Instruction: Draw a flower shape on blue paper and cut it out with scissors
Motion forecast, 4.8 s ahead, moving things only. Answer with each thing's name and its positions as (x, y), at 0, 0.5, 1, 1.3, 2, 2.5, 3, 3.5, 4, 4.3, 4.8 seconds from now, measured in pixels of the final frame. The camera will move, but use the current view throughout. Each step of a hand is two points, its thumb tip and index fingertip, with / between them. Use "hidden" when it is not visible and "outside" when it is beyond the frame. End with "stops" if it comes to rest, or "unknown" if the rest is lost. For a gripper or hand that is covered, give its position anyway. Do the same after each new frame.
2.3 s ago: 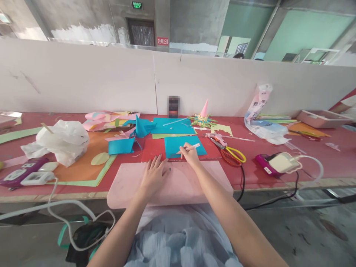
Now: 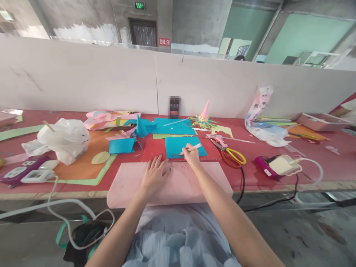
right hand: (184, 149)/(187, 152) (183, 149)/(186, 153) (184, 147)/(187, 152) (184, 144)/(186, 152) (179, 148)/(182, 154) (181, 148)/(183, 154) (183, 148)/(184, 154) (184, 148)/(186, 154) (184, 148)/(185, 154) (189, 141)/(187, 148) (181, 146)/(186, 152)

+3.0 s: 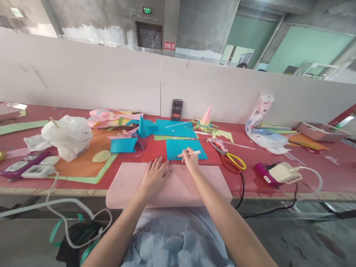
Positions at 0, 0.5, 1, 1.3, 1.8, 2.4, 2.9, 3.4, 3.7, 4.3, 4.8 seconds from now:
right hand: (184, 150)/(186, 156) (185, 151)/(187, 156) (185, 151)/(187, 156) (191, 144)/(189, 151) (183, 148)/(187, 155) (185, 149)/(188, 155) (185, 149)/(189, 155) (186, 150)/(189, 155) stops

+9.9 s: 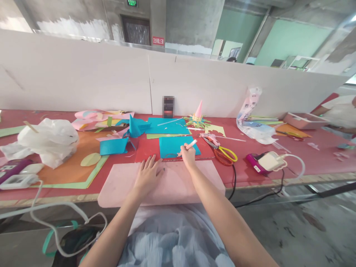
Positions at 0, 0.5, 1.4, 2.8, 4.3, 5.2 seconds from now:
pink marker pen: (187, 148) (199, 148) (181, 151) (178, 152) stops
left hand: (162, 169)/(161, 159) (161, 169)/(159, 156) (162, 148)/(165, 147) (161, 154)/(163, 152) stops
right hand: (182, 147)/(185, 152) (194, 140)/(191, 145) (175, 146)/(174, 147) (168, 146)/(172, 154) (166, 150)/(171, 155) (166, 150)/(171, 155)

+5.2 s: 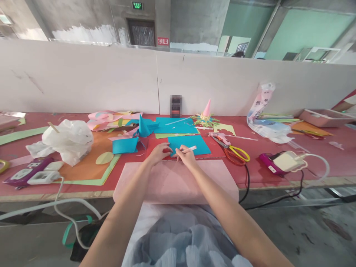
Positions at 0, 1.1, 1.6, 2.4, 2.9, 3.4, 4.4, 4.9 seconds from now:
pink marker pen: (186, 151) (185, 151) (186, 151) (185, 151) (185, 151) (186, 151) (187, 151) (196, 148)
right hand: (176, 149)/(180, 154) (175, 149)/(180, 154) (176, 149)/(180, 154) (178, 148)/(181, 154) (177, 149)/(180, 154) (178, 148)/(181, 154) (180, 148)/(182, 154) (188, 142)/(188, 145)

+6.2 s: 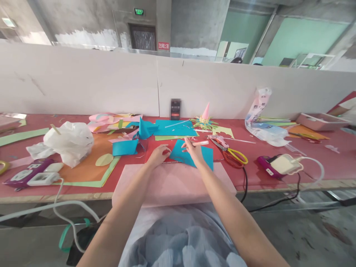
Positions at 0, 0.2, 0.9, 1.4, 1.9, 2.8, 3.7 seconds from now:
pink marker pen: (196, 145) (192, 147) (188, 151) stops
right hand: (187, 139)/(184, 148) (182, 142)/(182, 149) (178, 147)/(184, 154) stops

